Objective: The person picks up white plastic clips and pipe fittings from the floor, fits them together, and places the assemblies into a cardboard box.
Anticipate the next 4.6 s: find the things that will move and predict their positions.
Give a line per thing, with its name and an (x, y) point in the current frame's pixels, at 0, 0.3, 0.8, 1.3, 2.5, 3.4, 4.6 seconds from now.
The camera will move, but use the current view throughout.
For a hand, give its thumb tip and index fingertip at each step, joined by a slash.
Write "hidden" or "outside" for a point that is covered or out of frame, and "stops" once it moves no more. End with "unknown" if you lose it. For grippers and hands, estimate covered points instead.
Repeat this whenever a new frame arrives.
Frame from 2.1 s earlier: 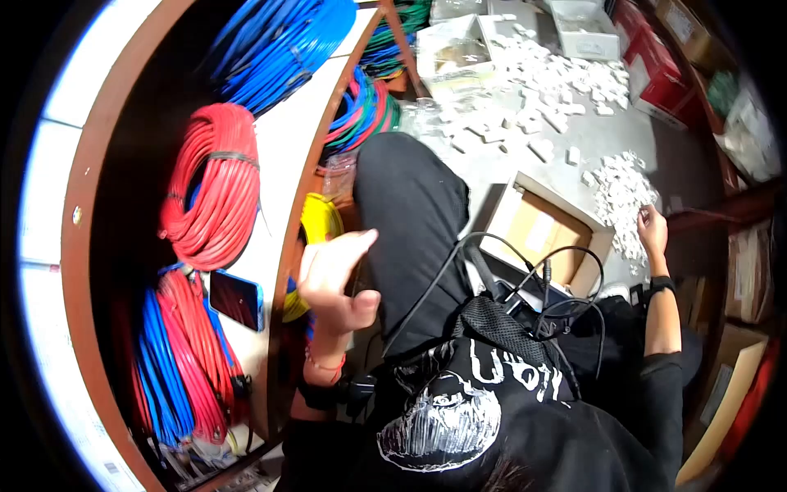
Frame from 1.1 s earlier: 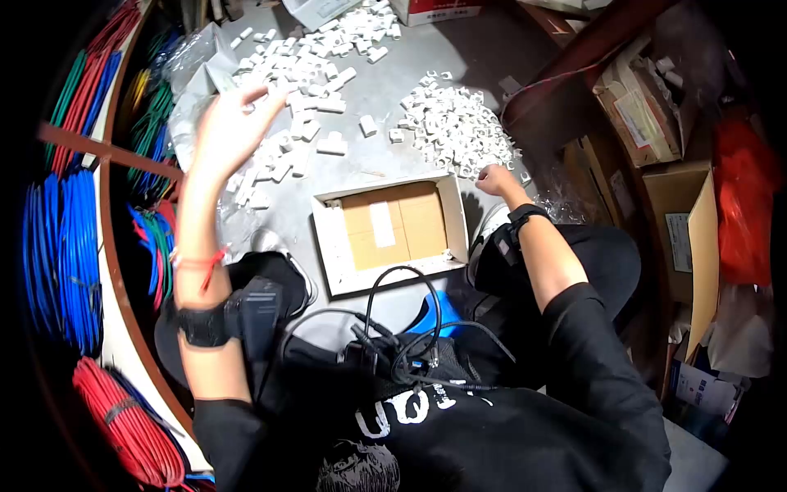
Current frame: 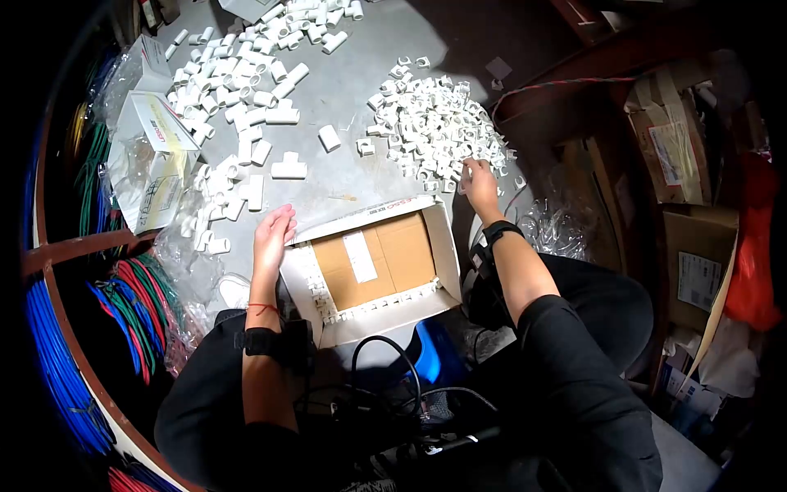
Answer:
open white cardboard box: (371, 267) (371, 268) (371, 268) (371, 267) (388, 362) stops
bunch of white plastic clips: hidden (473, 174) (476, 183) (478, 185) (488, 170) (492, 156) (360, 377)
left hand: (284, 213)/(289, 207) (281, 214)/(288, 208) (279, 214)/(286, 209) (278, 215)/(286, 209) (172, 210)/(194, 177) (187, 324)/(214, 265) (298, 350)/(345, 313)
right hand: (466, 181)/(466, 163) (469, 178)/(471, 168) (467, 192)/(481, 175) (470, 194)/(483, 174) (481, 182)/(491, 166) (484, 165)/(491, 148) (388, 390)/(361, 363)

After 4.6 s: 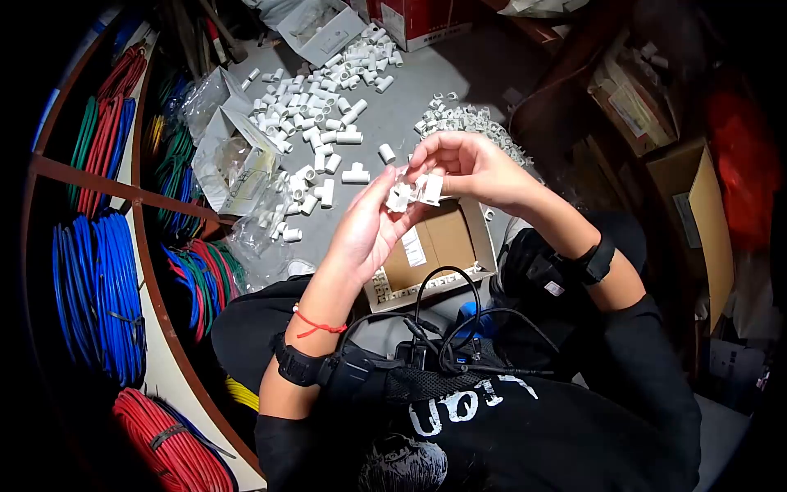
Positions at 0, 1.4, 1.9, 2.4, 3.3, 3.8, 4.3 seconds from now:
bunch of white plastic clips: (414, 192) (406, 193) (408, 200) (418, 206) (413, 213) (414, 214) (428, 209)
left hand: (385, 166)/(408, 166) (375, 168)/(411, 182) (372, 169)/(402, 188) (390, 181)/(423, 199) (384, 190)/(419, 203) (387, 182)/(422, 202) (429, 207)/(425, 207)
right hand: (429, 188)/(416, 168) (423, 202)/(402, 175) (429, 192)/(401, 187) (427, 184)/(416, 189) (426, 188)/(411, 197) (424, 190)/(415, 200) (436, 178)/(415, 167)

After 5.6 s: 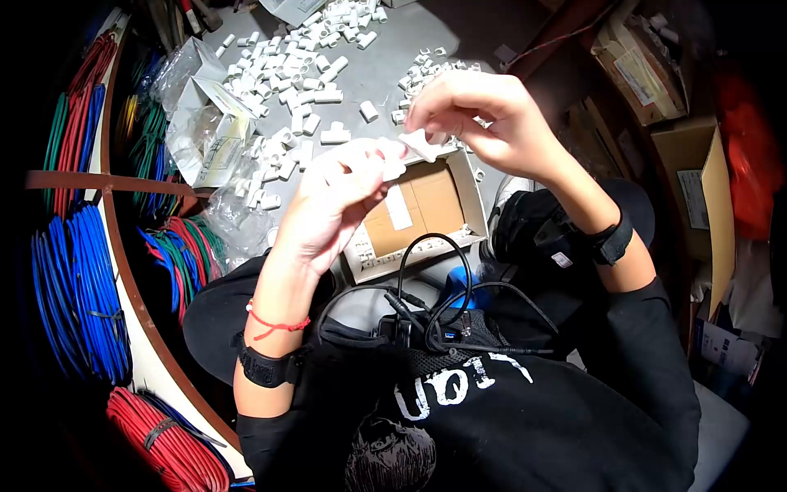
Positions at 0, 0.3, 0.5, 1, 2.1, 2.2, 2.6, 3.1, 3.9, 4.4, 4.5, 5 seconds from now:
bunch of white plastic clips: (409, 151) (406, 154) (409, 154) (414, 179) (420, 180) (419, 180) (421, 180) (420, 180) (412, 183) (418, 187) (417, 185) (405, 185)
left hand: (385, 163)/(396, 152) (372, 150)/(382, 150) (375, 152)/(391, 146) (387, 164)/(396, 158) (403, 171)/(405, 178) (404, 173)/(407, 181) (404, 174)/(407, 180) (405, 172)/(406, 181) (395, 175)/(404, 177) (396, 172)/(406, 177) (393, 163)/(406, 175) (365, 148)/(398, 165)
right hand: (434, 123)/(422, 119) (424, 142)/(411, 139) (421, 137)/(407, 140) (423, 174)/(415, 165) (418, 170)/(418, 160) (421, 171)/(421, 162) unknown

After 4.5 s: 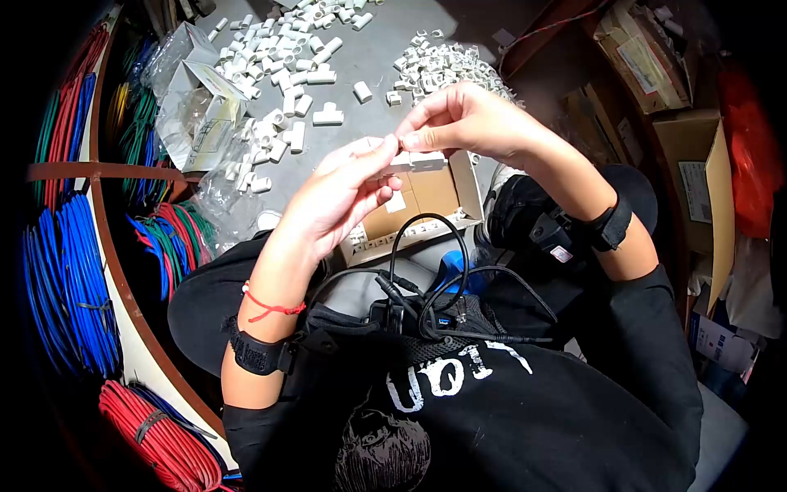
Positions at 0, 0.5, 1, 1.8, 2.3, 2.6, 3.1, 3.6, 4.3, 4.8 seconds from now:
bunch of white plastic clips: (412, 160) (398, 160) (395, 161) (394, 154) (380, 148) (381, 147) (371, 160) (372, 166) (374, 174) (375, 178)
left hand: (386, 136)/(400, 150) (356, 121)/(391, 140) (353, 121)/(392, 144) (393, 141)/(393, 136) (375, 131)/(378, 120) (370, 131)/(375, 129) (345, 119)/(377, 139) (336, 125)/(379, 142) stops
right hand: (410, 141)/(401, 142) (409, 148)/(401, 144) (407, 151)/(398, 147) (404, 145)/(395, 139) (391, 136)/(386, 123) (386, 137)/(387, 123) (383, 149)/(381, 134) (380, 161)/(380, 145) (373, 167)/(369, 166) (372, 171)/(370, 167)

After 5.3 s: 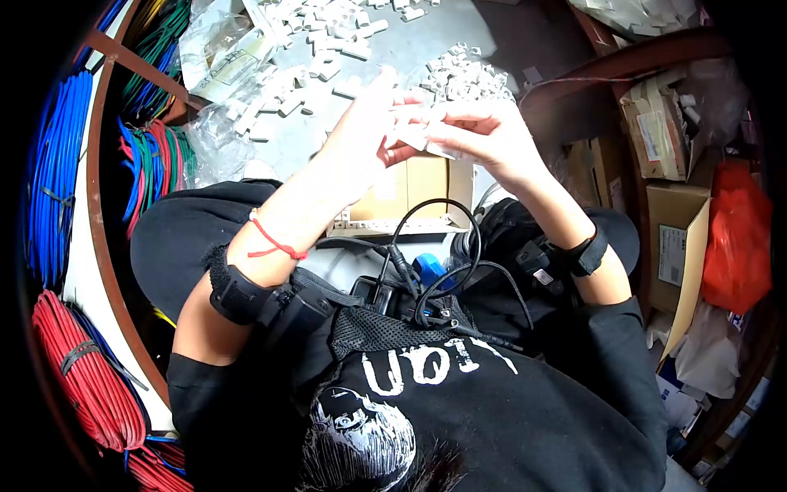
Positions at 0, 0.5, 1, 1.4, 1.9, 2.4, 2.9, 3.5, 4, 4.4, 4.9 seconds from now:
bunch of white plastic clips: (421, 137) (390, 153) (371, 161) (362, 149) (355, 155) (356, 161) stops
left hand: (389, 69)/(423, 100) outside (215, 8)/(246, 2) (195, 47)/(226, 35) (208, 37)/(237, 28) unknown
right hand: (434, 134)/(425, 125) (397, 157)/(396, 155) (367, 161)/(373, 161) (358, 152)/(366, 153) (360, 147)/(362, 148) (363, 155)/(364, 158) (352, 162)/(353, 162) (354, 160)/(355, 160) (355, 158)/(358, 155) (351, 162)/(356, 155) (358, 161)/(366, 163)

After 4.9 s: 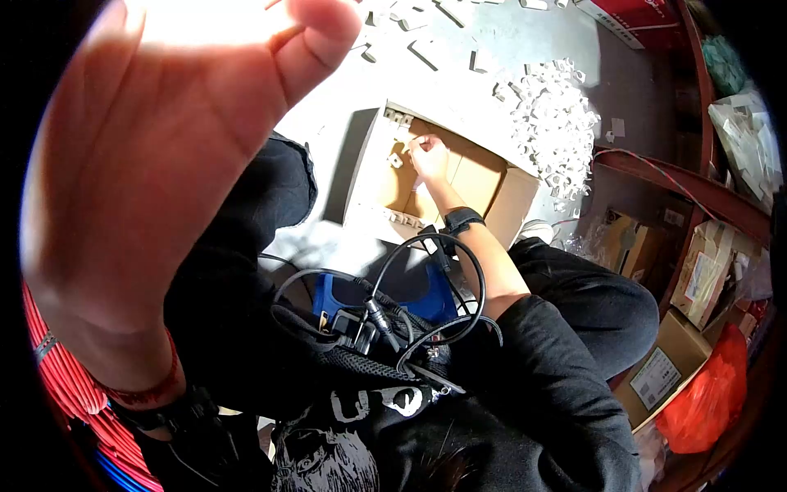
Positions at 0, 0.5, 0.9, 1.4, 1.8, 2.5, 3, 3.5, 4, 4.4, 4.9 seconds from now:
handful of white plastic clips: hidden hidden hidden hidden hidden (560, 160) (551, 158) (547, 155) (590, 139) (666, 193) (612, 231)
right hand: (409, 141)/(415, 144) (393, 162)/(402, 166) (393, 154)/(401, 158) (393, 150)/(400, 154) (400, 144)/(414, 155) (545, 168)/(562, 153) (546, 163)/(554, 152) (542, 165)/(550, 152) (586, 149)/(593, 141) (650, 231)/(668, 197) (600, 302)/(623, 282)

